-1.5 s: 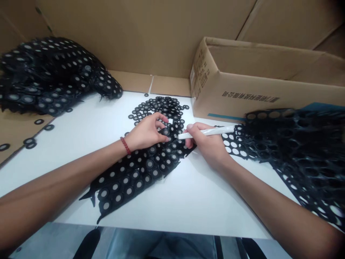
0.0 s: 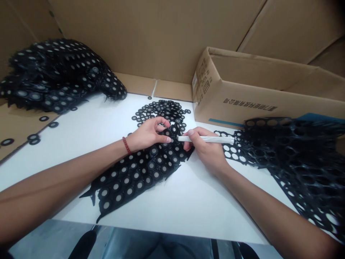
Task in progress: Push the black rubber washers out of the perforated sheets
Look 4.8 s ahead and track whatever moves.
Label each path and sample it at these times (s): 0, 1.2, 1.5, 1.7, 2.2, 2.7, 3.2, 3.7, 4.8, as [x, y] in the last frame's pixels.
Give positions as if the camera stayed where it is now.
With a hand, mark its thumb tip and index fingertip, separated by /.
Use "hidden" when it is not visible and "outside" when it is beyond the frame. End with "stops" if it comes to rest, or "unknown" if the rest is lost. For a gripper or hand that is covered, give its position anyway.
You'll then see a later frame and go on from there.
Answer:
white pen-shaped tool: [206, 140] [209, 137] [208, 137] [208, 136] [208, 138] [211, 133] [214, 133] [213, 135] [222, 131]
left hand: [172, 141]/[168, 129] [174, 142]/[171, 134] [175, 142]/[165, 141] [175, 141]/[162, 140] [174, 140]/[169, 143] [172, 140]/[170, 140] [175, 135]/[174, 135] [177, 140]/[163, 141] [177, 135]/[170, 138]
right hand: [189, 130]/[185, 140] [193, 126]/[187, 136] [192, 127]/[186, 137] [192, 127]/[187, 137] [190, 128]/[187, 139] [196, 124]/[193, 136] [199, 124]/[192, 135] [195, 125]/[189, 136] [206, 117]/[193, 125]

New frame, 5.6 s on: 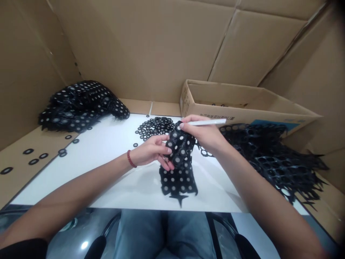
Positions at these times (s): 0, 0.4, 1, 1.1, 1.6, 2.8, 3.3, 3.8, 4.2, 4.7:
white pen-shaped tool: [204, 123] [174, 129] [188, 147] [188, 147] [190, 148] [180, 153] [207, 141] [182, 145] [171, 154] [173, 155]
black rubber washer sheet: [179, 164] [168, 159] [169, 161] [169, 160] [170, 161] [169, 161] [184, 159] [171, 163] [171, 160] [173, 161]
left hand: [175, 152]/[175, 149] [161, 141]/[161, 140] [160, 148]/[159, 149] [159, 148]/[158, 151] [160, 146]/[161, 150] [157, 145]/[156, 149] [143, 140]/[145, 140] [144, 157]/[144, 158] [146, 156]/[147, 157] [150, 154]/[150, 155]
right hand: [180, 125]/[181, 126] [161, 132]/[160, 134] [172, 148]/[175, 146] [172, 147]/[175, 146] [172, 147]/[175, 148] [173, 150]/[174, 149] [188, 138]/[194, 138] [171, 138]/[161, 143] [158, 154]/[160, 155] [162, 153]/[161, 156]

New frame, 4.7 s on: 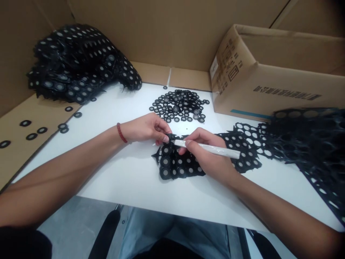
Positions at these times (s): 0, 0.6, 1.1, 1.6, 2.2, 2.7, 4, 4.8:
white pen-shaped tool: [206, 148] [203, 154] [218, 141] [211, 143] [210, 142] [209, 150] [217, 139] [210, 145]
left hand: [170, 141]/[169, 142] [170, 140]/[169, 141] [172, 136]/[170, 138] [171, 141]/[167, 143] [174, 139]/[170, 142] [178, 136]/[176, 140] [181, 137]/[177, 141] [181, 138]/[178, 141]
right hand: [188, 142]/[188, 146] [186, 148]/[184, 153] [198, 137]/[199, 143] [191, 140]/[190, 142] [191, 139]/[190, 142] [191, 143]/[191, 149] [199, 136]/[197, 140] [193, 141]/[193, 148]

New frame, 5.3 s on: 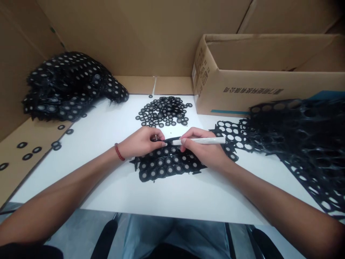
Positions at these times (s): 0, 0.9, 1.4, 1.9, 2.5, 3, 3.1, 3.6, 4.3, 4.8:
white pen-shaped tool: [199, 141] [195, 144] [205, 136] [203, 135] [202, 138] [210, 130] [210, 130] [214, 134] [212, 137] [211, 138]
left hand: [167, 143]/[163, 144] [167, 142]/[164, 146] [176, 139]/[169, 142] [175, 138]/[171, 142] [176, 138]/[171, 143] [174, 132]/[172, 140] [174, 133]/[172, 140] [181, 135]/[176, 140] [179, 139]/[177, 142] [180, 138]/[179, 141]
right hand: [182, 140]/[182, 144] [181, 142]/[181, 147] [191, 137]/[191, 142] [190, 135]/[189, 141] [188, 137]/[187, 143] [194, 130]/[195, 136] [196, 130]/[197, 135] [198, 134]/[199, 140] [197, 136]/[196, 141] [196, 137]/[195, 142]

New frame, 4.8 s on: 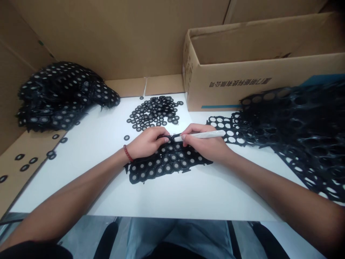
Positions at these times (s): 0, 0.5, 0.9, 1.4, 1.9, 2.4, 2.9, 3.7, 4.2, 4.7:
white pen-shaped tool: [199, 136] [206, 128] [208, 129] [202, 134] [211, 124] [212, 128] [205, 134] [221, 129] [217, 131] [213, 133]
left hand: [169, 138]/[169, 142] [170, 136]/[168, 140] [177, 138]/[173, 140] [176, 137]/[174, 140] [178, 134]/[175, 137] [182, 134]/[178, 137] [182, 135]/[180, 139] [186, 134]/[182, 137] stops
right hand: [185, 136]/[184, 141] [192, 129]/[194, 136] [193, 132]/[194, 137] [189, 134]/[189, 140] [199, 128]/[202, 132] [198, 129]/[199, 135] [192, 135]/[192, 139] [206, 128]/[207, 134] [202, 131]/[200, 136] [201, 133]/[198, 137]

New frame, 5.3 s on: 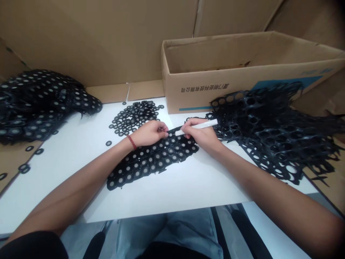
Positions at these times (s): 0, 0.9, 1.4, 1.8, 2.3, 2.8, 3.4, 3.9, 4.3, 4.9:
white pen-shaped tool: [196, 127] [194, 127] [192, 130] [202, 124] [204, 124] [200, 128] [209, 121] [206, 122] [203, 125] [222, 115]
left hand: [169, 135]/[167, 136] [170, 134]/[168, 135] [169, 133]/[167, 134] [173, 131]/[171, 132] [176, 131]/[174, 132] [176, 132]/[175, 133] [176, 125]/[175, 128] [177, 126]/[175, 128] [175, 127]/[175, 130] [175, 124]/[174, 127]
right hand: [185, 130]/[186, 135] [183, 128]/[181, 131] [180, 130]/[180, 133] [189, 126]/[190, 128] [191, 124]/[190, 128] [187, 129]/[186, 131] [196, 121]/[196, 125] [192, 122]/[189, 123] [190, 124]/[187, 126] [209, 108]/[200, 105]

